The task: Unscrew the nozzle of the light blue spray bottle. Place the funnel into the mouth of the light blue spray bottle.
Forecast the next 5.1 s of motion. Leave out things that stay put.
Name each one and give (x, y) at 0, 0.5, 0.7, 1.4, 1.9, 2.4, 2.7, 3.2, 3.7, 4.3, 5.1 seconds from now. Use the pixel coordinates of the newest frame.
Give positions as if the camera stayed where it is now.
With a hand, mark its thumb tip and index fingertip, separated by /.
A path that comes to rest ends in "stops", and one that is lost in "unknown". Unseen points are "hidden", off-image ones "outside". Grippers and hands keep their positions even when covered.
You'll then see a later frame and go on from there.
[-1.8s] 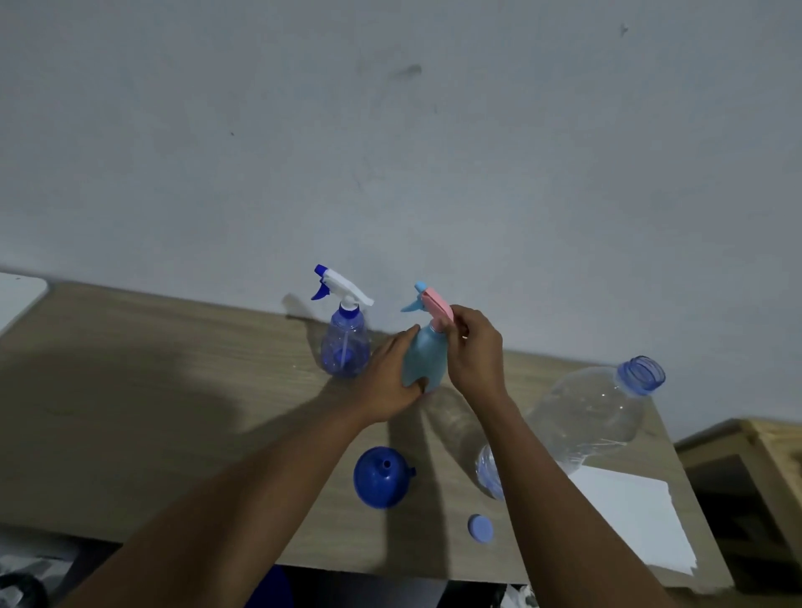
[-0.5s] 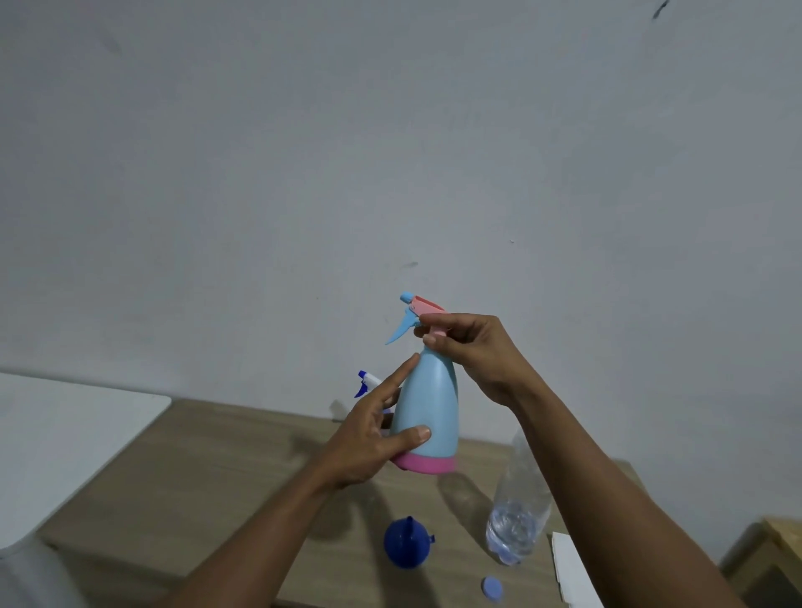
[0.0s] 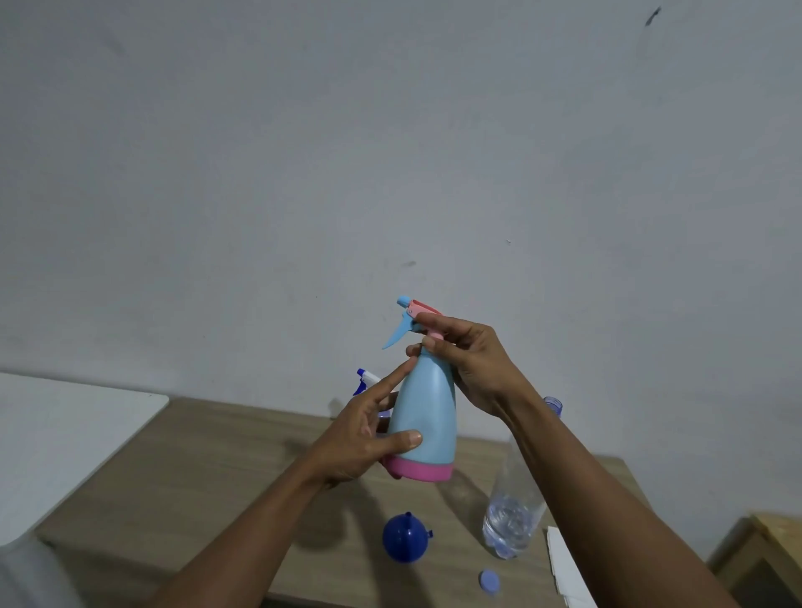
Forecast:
light blue spray bottle body with pink base: (425, 417) (419, 411) (415, 409) (410, 398) (407, 396) (408, 392) (406, 389) (410, 389) (382, 426) (358, 500) (360, 509)
pink and blue spray nozzle: (420, 316) (420, 306) (417, 304) (411, 296) (409, 295) (408, 291) (409, 287) (407, 288) (478, 256) (436, 453) (430, 471)
left hand: (424, 433)/(415, 361) (414, 424)/(408, 357) (410, 422)/(404, 354) (405, 414)/(398, 346) (407, 412)/(398, 343) (411, 410)/(398, 341) (409, 407)/(397, 337) (409, 408)/(401, 341) (388, 453)/(371, 391) (360, 531)/(349, 479) (357, 534)/(349, 484)
right hand: (424, 342)/(414, 318) (423, 338)/(417, 315) (429, 341)/(421, 314) (417, 323)/(413, 296) (418, 318)/(412, 294) (415, 318)/(413, 288) (420, 315)/(414, 282) (418, 312)/(412, 278) (475, 279)/(484, 254) (437, 453)/(432, 445) (438, 475)/(431, 472)

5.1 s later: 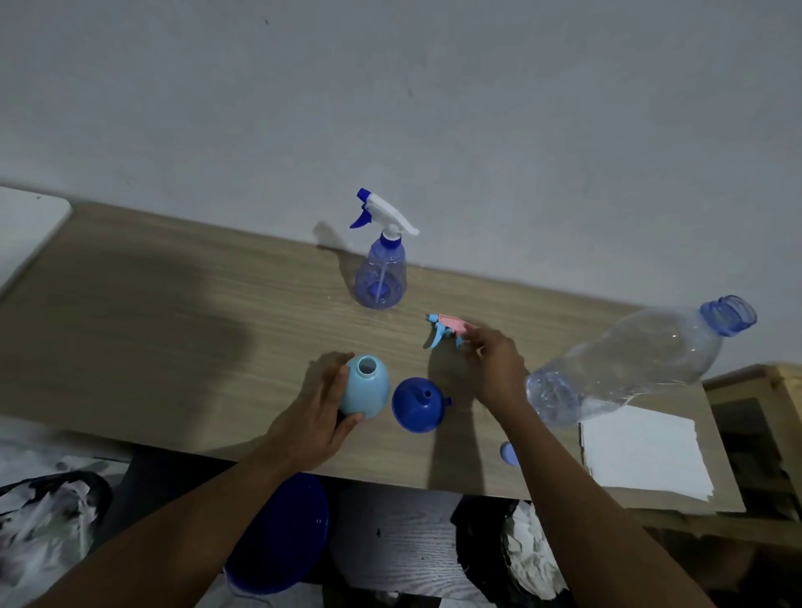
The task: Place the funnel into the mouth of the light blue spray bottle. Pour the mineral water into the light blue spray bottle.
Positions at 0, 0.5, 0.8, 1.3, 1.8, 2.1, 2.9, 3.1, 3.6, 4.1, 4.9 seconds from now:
dark blue funnel: (419, 404) (419, 404) (420, 392) (427, 357) (397, 334) (377, 349) (369, 347) (369, 347) (369, 347) (372, 352) (378, 356)
clear plastic mineral water bottle: (637, 359) (637, 359) (637, 359) (637, 359) (637, 359) (637, 359) (637, 359) (637, 359) (642, 363) (572, 425) (551, 467)
left hand: (361, 413)/(349, 356) (362, 414)/(347, 358) (363, 415)/(349, 357) (359, 422)/(344, 368) (359, 420)/(344, 366) (359, 417)/(344, 366) (359, 417)/(342, 366) (358, 416)/(341, 363) (367, 422)/(313, 357) (399, 402)/(347, 329) (396, 406)/(368, 340)
right hand: (466, 344)/(458, 338) (449, 415)/(444, 408) (455, 424)/(451, 418) (472, 355)/(458, 348) (435, 340)/(417, 339) (421, 345)/(405, 346) (572, 416)/(605, 419) (573, 394)/(657, 382) (615, 369)/(694, 344) (539, 430)/(601, 311) (496, 463)/(491, 350)

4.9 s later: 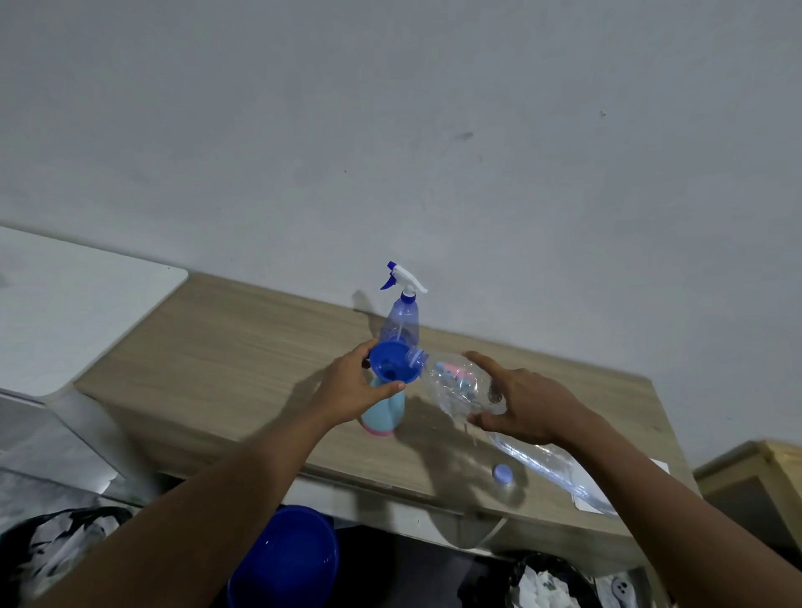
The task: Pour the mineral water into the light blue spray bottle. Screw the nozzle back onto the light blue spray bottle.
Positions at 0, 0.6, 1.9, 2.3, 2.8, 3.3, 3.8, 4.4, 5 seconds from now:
dark blue funnel: (395, 362) (393, 360) (392, 362) (392, 361) (392, 363) (391, 363) (394, 362) (443, 398) (429, 425)
clear plastic mineral water bottle: (508, 424) (515, 420) (528, 393) (561, 384) stops
left hand: (405, 386)/(389, 346) (403, 384)/(389, 346) (403, 386)/(396, 350) (400, 387)/(394, 350) (398, 387)/(396, 352) (400, 385)/(396, 350) (390, 402)/(370, 352) (385, 407)/(378, 370) (387, 417)/(376, 366)
right hand: (469, 416)/(467, 347) (476, 415)/(468, 351) (501, 380)/(538, 327) (548, 387)/(598, 357) (547, 395)/(599, 388) (433, 359)/(424, 369) (423, 368)/(416, 376) (467, 402)/(460, 408) (453, 451)/(445, 447)

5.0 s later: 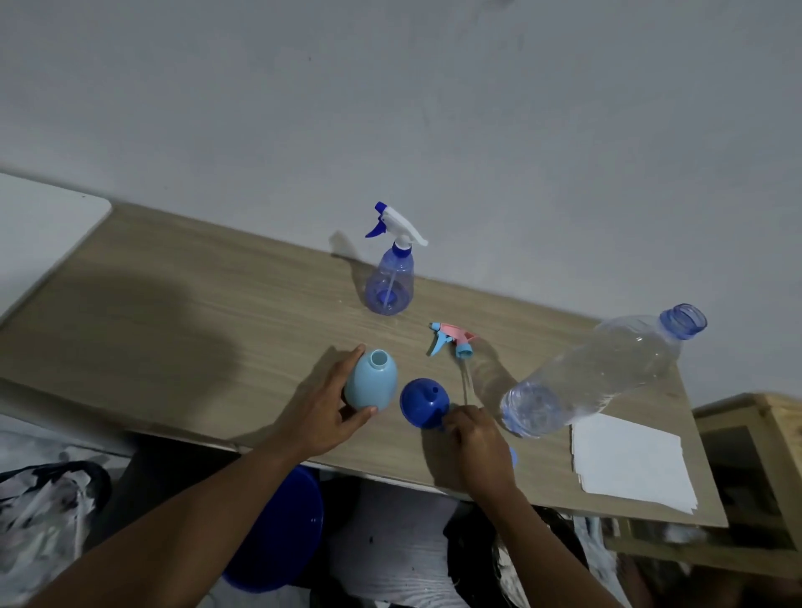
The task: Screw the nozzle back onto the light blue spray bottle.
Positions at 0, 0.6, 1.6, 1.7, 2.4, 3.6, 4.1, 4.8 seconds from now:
light blue spray bottle body with pink base: (371, 381) (361, 369) (456, 358) (471, 370) (500, 399) (531, 359) (539, 355) (546, 354)
pink and blue spray nozzle: (452, 336) (450, 335) outside outside outside (639, 78) (663, 57) outside
left hand: (377, 407)/(363, 344) (369, 386)/(341, 333) (456, 381)/(459, 290) (472, 395)/(478, 298) (499, 430)/(515, 312) (534, 377)/(554, 230) (537, 371)/(562, 218) (542, 371)/(574, 202)
right hand: (454, 437)/(445, 432) (459, 333)/(458, 317) (778, 19)/outside outside outside (650, 185)/(620, 144) (653, 183)/(644, 116) (762, 164)/(777, 46)

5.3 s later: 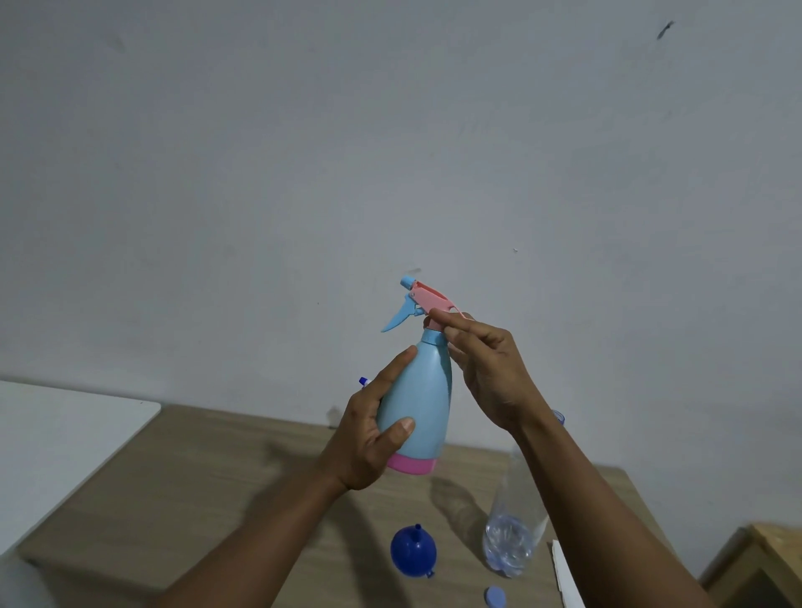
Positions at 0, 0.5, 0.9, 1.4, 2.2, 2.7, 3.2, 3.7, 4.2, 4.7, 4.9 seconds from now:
light blue spray bottle body with pink base: (417, 406) (416, 406) (417, 405) (421, 403) (428, 410) (421, 408) (426, 409) (432, 465) outside outside (466, 550)
pink and blue spray nozzle: (429, 300) (430, 299) (433, 300) (436, 297) (452, 303) (446, 303) (451, 309) (466, 376) (456, 500) (473, 509) (462, 454)
left hand: (415, 413)/(414, 351) (415, 411)/(413, 350) (418, 412)/(415, 350) (423, 410)/(419, 349) (429, 419)/(426, 354) (425, 420)/(420, 353) (433, 423)/(419, 362) (392, 441)/(397, 416) (342, 547)/(297, 515) (337, 536)/(298, 513) (343, 538)/(304, 516)
right hand: (441, 330)/(428, 312) (442, 334)/(429, 313) (444, 335)/(430, 314) (445, 334)/(428, 299) (449, 340)/(446, 302) (449, 342)/(444, 299) (454, 332)/(470, 285) (454, 374)/(441, 369) (443, 484)/(433, 492) (463, 493)/(465, 521) (454, 450)/(460, 467)

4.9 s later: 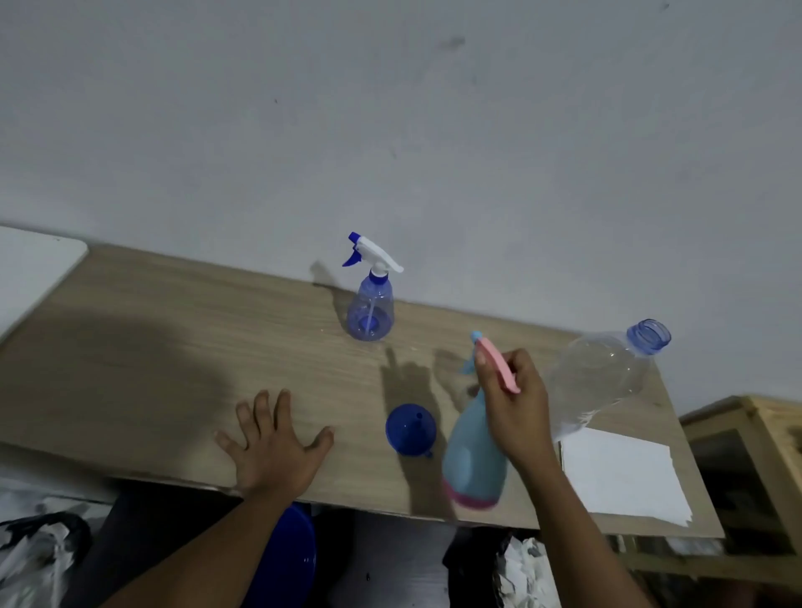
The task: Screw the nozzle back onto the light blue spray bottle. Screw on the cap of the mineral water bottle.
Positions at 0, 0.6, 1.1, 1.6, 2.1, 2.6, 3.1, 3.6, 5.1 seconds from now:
light blue spray bottle body with pink base: (476, 454) (421, 311) stops
pink and blue spray nozzle: (493, 360) (428, 265) stops
clear plastic mineral water bottle: (594, 380) (594, 380) (594, 380) (594, 380) (594, 380) (601, 411) stops
small blue bottle cap: (496, 479) (496, 479) (496, 479) (493, 482) (590, 471) (681, 322) (646, 331) (643, 328) (639, 331)
left hand: (331, 424)/(284, 393) (330, 425)/(284, 394) (332, 422)/(282, 390) (358, 467)/(316, 431) (499, 522)/(470, 481) (641, 385)/(615, 327) (628, 379)/(608, 333) (629, 381)/(605, 333) (625, 383)/(601, 343)
right hand: (482, 355)/(487, 374) (428, 272)/(428, 273) (443, 305)/(464, 275) (494, 493)/(489, 478) (596, 479)/(595, 459) (712, 340)/(697, 316) (663, 343)/(660, 332) (664, 342)/(642, 308) (681, 346)/(658, 324)

